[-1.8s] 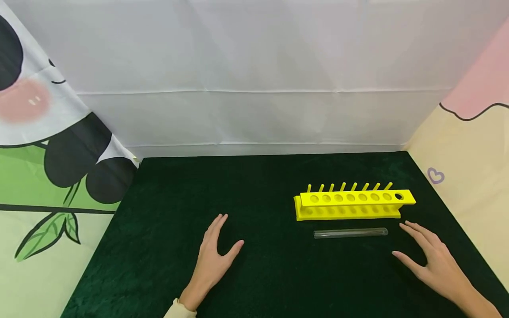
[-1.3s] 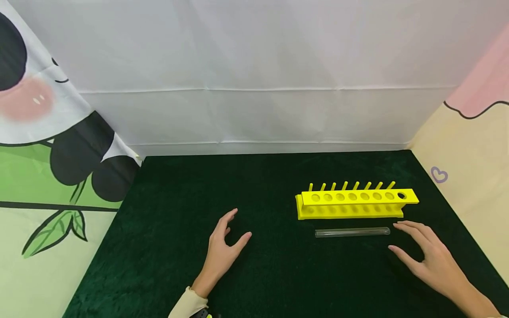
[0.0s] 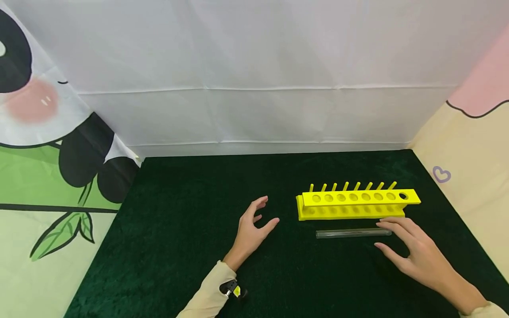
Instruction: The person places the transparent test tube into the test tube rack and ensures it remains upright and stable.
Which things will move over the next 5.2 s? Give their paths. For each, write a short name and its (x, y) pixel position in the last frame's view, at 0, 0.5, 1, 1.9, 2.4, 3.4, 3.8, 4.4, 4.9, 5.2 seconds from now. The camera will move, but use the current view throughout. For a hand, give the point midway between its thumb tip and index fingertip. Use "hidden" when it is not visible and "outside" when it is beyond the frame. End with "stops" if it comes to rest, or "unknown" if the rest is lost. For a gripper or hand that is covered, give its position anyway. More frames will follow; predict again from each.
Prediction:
left hand: (265, 206) (274, 199) (285, 197) (298, 197) stops
right hand: (368, 236) (360, 235) (356, 233) (346, 232) (343, 232) (331, 234) (330, 235) (332, 234) stops

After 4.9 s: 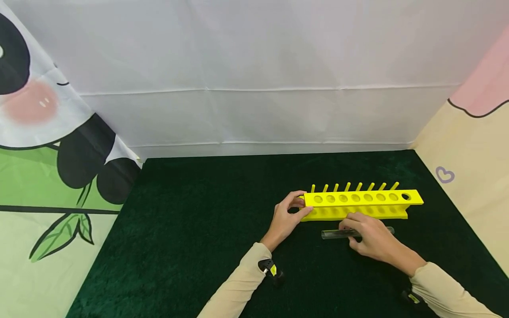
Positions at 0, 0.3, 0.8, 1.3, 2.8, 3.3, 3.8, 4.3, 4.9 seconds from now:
transparent test tube: (357, 233) (357, 232) (359, 232) (360, 229) (364, 224) (370, 221) (373, 215) (377, 212) (382, 215)
right hand: (336, 233) (337, 233) (339, 232) (341, 230) (345, 223) (353, 221) (358, 216) (365, 212) (373, 214)

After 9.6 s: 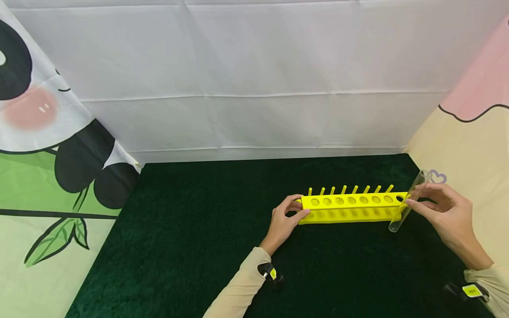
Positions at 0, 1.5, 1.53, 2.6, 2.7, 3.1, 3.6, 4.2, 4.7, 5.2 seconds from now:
transparent test tube: (409, 201) (413, 191) (413, 190) (422, 184) (422, 183) (421, 180) (423, 177) (427, 171) (426, 169) (420, 171)
right hand: (404, 196) (406, 183) (407, 183) (415, 177) (416, 176) (415, 173) (416, 169) (419, 164) (418, 162) (415, 166)

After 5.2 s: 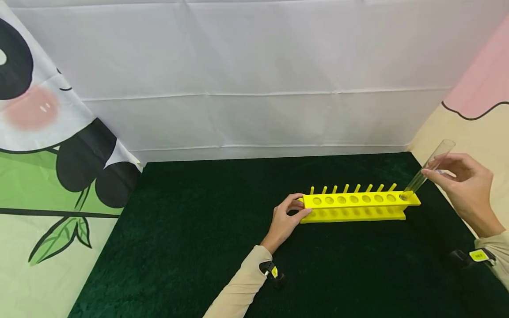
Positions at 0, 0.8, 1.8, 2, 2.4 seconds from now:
transparent test tube: (426, 171) (424, 177) (419, 181) stops
right hand: (421, 165) (418, 170) (413, 174) stops

